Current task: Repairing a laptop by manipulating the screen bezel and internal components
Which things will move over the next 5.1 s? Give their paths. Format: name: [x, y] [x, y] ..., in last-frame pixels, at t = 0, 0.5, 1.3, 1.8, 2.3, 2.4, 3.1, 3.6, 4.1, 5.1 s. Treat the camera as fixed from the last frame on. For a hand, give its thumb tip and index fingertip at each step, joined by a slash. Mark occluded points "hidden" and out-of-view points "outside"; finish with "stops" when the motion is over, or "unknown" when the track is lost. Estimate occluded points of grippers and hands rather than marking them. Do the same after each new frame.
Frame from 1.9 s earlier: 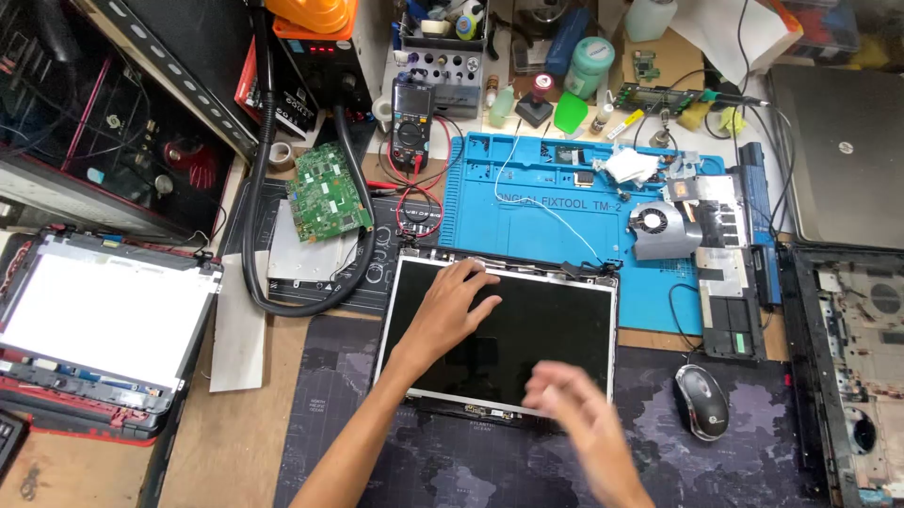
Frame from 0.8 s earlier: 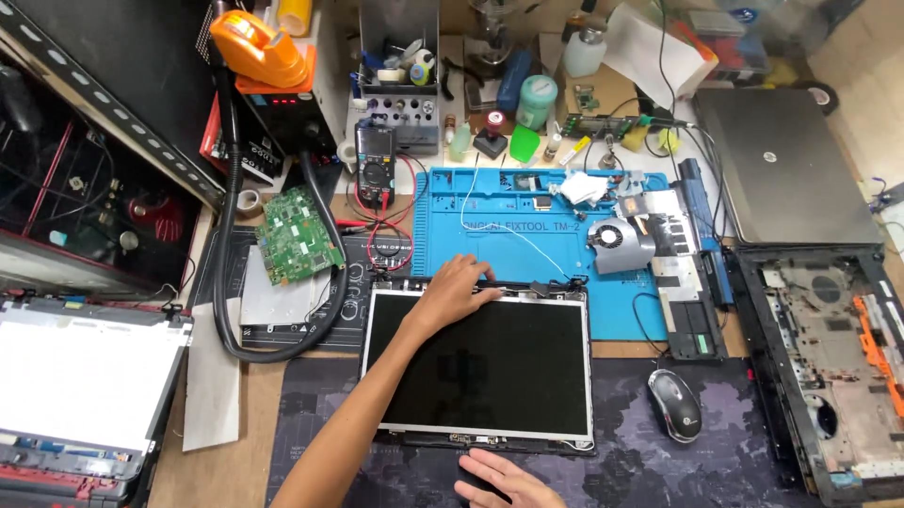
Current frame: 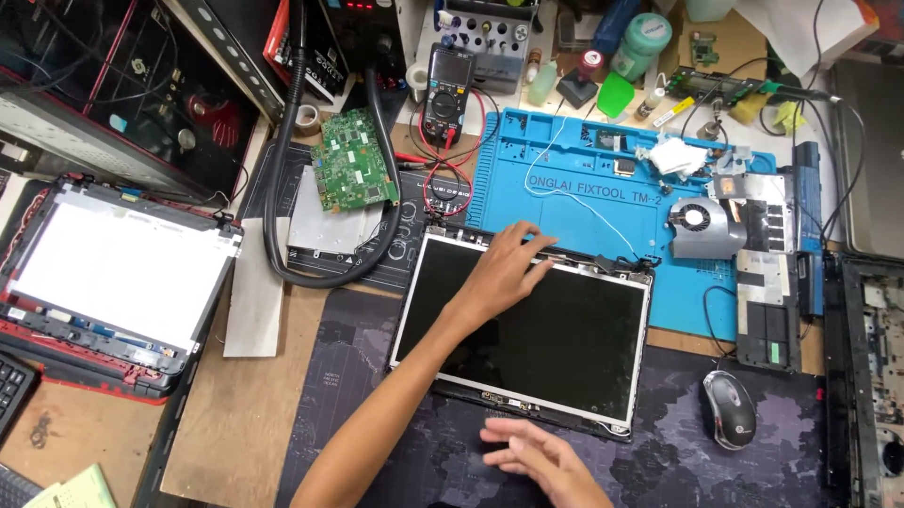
laptop LCD screen assembly: [520, 332] [520, 332] [520, 332] [520, 332] [520, 332] [520, 332] [520, 332] [524, 333] [525, 331] [540, 294]
left hand: [550, 264]/[555, 241] [434, 249]/[438, 233] [434, 249]/[439, 229] [434, 249]/[441, 228] [439, 249]/[444, 230] [439, 248]/[444, 229] [440, 251]/[446, 230] [437, 288]/[435, 259] [454, 289]/[455, 269] [474, 263]/[474, 243]
right hand: [511, 438]/[485, 424] [476, 235]/[470, 225] [520, 162]/[529, 169] [458, 222]/[455, 212] [461, 224]/[457, 222] [463, 224]/[458, 222] [505, 239]/[489, 217] [637, 332]/[652, 305] [643, 340]/[646, 330] [622, 308]/[643, 290]

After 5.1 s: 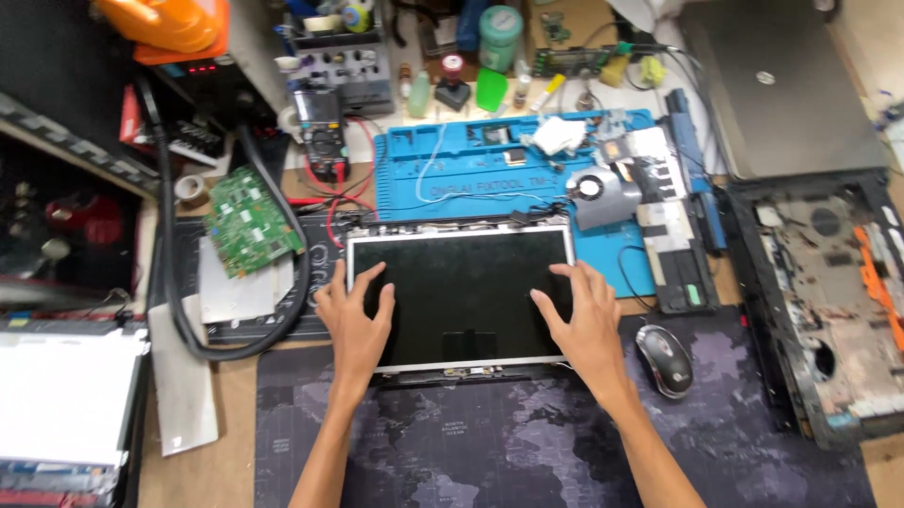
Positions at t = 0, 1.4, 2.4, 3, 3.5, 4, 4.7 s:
black Acer screen bezel: [822, 303] [822, 303] [883, 295] [890, 184] [707, 194] [499, 241] [469, 321]
left hand: [388, 289]/[383, 269] [473, 282]/[480, 248] [511, 288]/[518, 263] [560, 277]/[576, 260] [490, 268]/[488, 233] [353, 278]/[338, 240] [339, 317]/[328, 292]
right hand: [535, 294]/[552, 270] [547, 291]/[538, 281] [758, 244]/[777, 213] outside outside/[898, 287] [654, 276]/[641, 264] [584, 306]/[601, 275]

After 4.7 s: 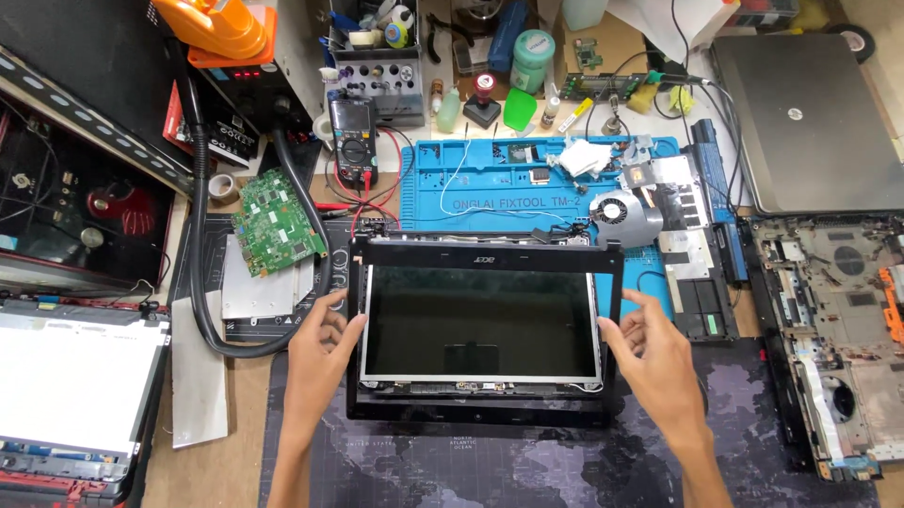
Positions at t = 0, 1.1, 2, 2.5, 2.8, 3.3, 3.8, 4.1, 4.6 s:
black Acer screen bezel: [483, 333] [486, 336] [475, 314] [482, 308] [481, 310] [478, 312] stops
left hand: [361, 319]/[351, 294] [375, 314]/[366, 283] [369, 291]/[364, 261] [369, 284]/[368, 259] [367, 283]/[368, 258] [376, 276]/[366, 265] [377, 239]/[379, 223] [381, 243]/[377, 226] [373, 270]/[356, 248]
right hand: [603, 326]/[621, 295] [596, 313]/[604, 279] [592, 296]/[599, 266] [594, 289]/[597, 262] [592, 289]/[595, 262] [588, 294]/[592, 265] [585, 292]/[592, 264] [583, 293]/[592, 263] [570, 337]/[596, 285]

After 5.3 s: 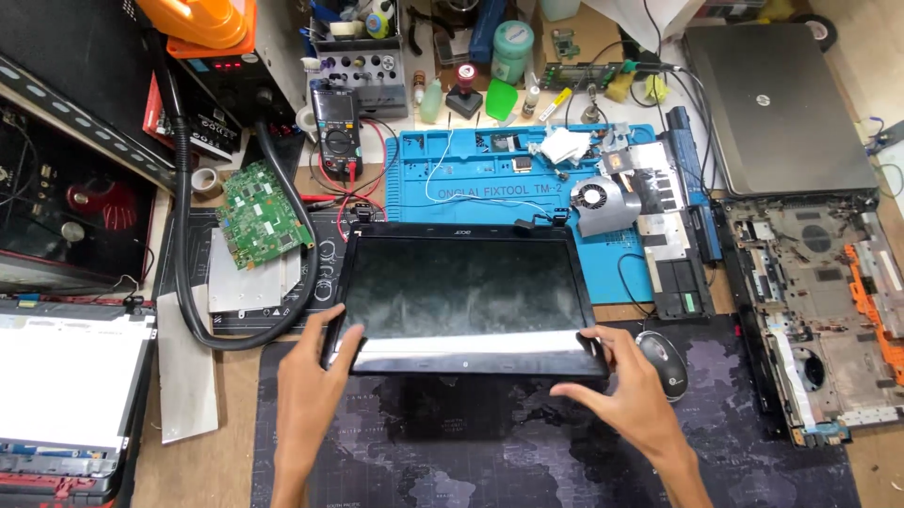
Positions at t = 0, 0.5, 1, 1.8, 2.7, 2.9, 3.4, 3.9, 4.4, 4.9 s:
laptop LCD screen assembly: [465, 296] [474, 256] [473, 252] [463, 236] [465, 241] [465, 240] [470, 246] [464, 240] [458, 237] [468, 243]
black Acer screen bezel: [465, 298] [474, 256] [475, 251] [462, 234] [460, 239] [460, 239] [463, 245] [455, 239] [452, 235] [465, 242]
left hand: [358, 330]/[347, 311] [327, 256]/[238, 231] [599, 280]/[602, 258] [534, 246]/[519, 233] [442, 258]/[432, 241] [425, 257]/[412, 246] [392, 262]/[378, 236] [308, 254]/[306, 244] [308, 245]/[314, 235] [310, 252]/[322, 235]
right hand: [556, 392]/[583, 336] [614, 280]/[631, 264] [620, 266]/[641, 264] [622, 243]/[621, 236] [629, 260]/[624, 248] [628, 259]/[624, 247] [626, 259]/[625, 246] [628, 257]/[628, 242] [625, 248]/[625, 237] [624, 259]/[639, 250]

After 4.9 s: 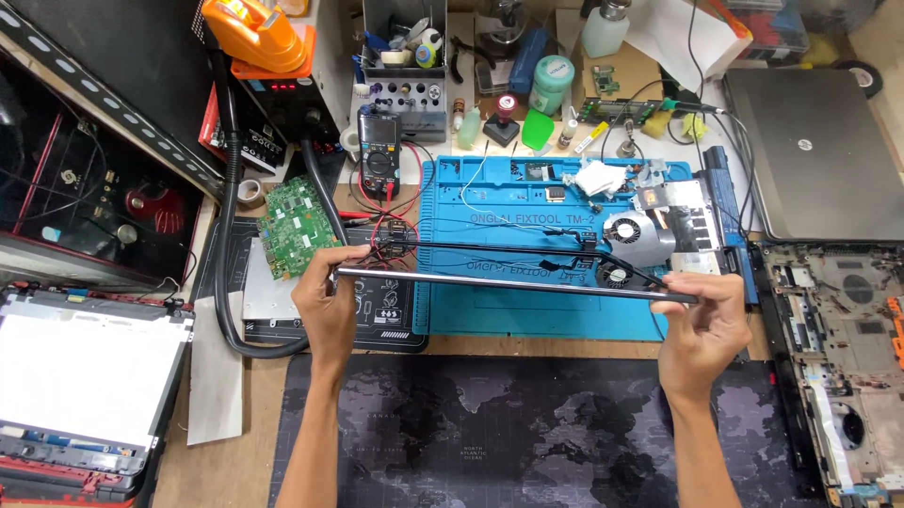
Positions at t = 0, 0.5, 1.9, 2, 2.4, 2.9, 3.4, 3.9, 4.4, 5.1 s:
laptop LCD screen assembly: [501, 268] [501, 289] [494, 273] [494, 274] [488, 273] [494, 277] [498, 275] [500, 274] [495, 275] [488, 270]
black Acer screen bezel: [501, 268] [501, 289] [494, 273] [494, 274] [488, 273] [494, 277] [498, 275] [500, 274] [495, 275] [488, 270]
left hand: [348, 267]/[362, 252] [360, 291]/[367, 277] [358, 282]/[365, 275] [358, 280]/[364, 271] [355, 278]/[362, 266] [418, 335]/[361, 311] [633, 327]/[655, 280] [605, 290]/[644, 245] [627, 290]/[644, 252] [623, 264]/[629, 256]
right hand: [663, 297]/[677, 288] [694, 338]/[634, 285] [622, 312]/[637, 287] [619, 314]/[636, 289] [636, 305]/[641, 284] [684, 285]/[667, 266] [687, 278]/[673, 265] [671, 289]/[678, 273] [671, 287]/[680, 284] [649, 275]/[647, 271]

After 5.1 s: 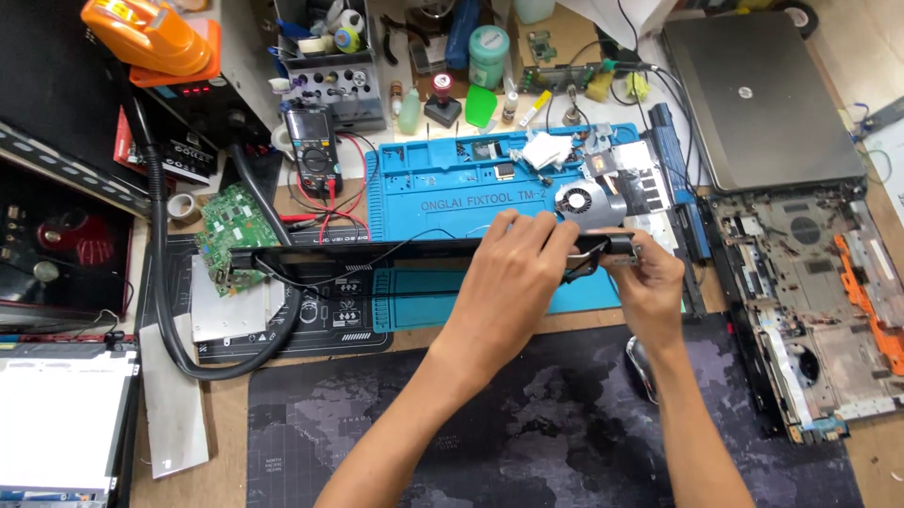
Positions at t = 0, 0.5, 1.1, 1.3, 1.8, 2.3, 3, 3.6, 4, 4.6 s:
laptop LCD screen assembly: [431, 265] [425, 273] [432, 275] [440, 277] [454, 283] [450, 293] [465, 275] [437, 291] [434, 300] [443, 304]
black Acer screen bezel: [431, 265] [425, 273] [432, 275] [440, 277] [454, 283] [450, 293] [465, 275] [437, 291] [434, 300] [443, 304]
left hand: [562, 244]/[567, 235] [564, 254]/[569, 237] [531, 269]/[541, 257] [466, 279]/[483, 266] [477, 301]/[466, 237] [402, 297]/[405, 311] [162, 323]/[159, 281] [263, 303]/[256, 273] [260, 297]/[263, 281] [259, 311]/[251, 281]
right hand: [594, 250]/[592, 245] [566, 282]/[554, 274] [572, 289]/[560, 284] [568, 295]/[555, 290] [574, 300]/[560, 297] [570, 298]/[556, 286] [580, 298]/[559, 292] [445, 423]/[430, 399] [318, 307]/[292, 285] [292, 305]/[300, 307]

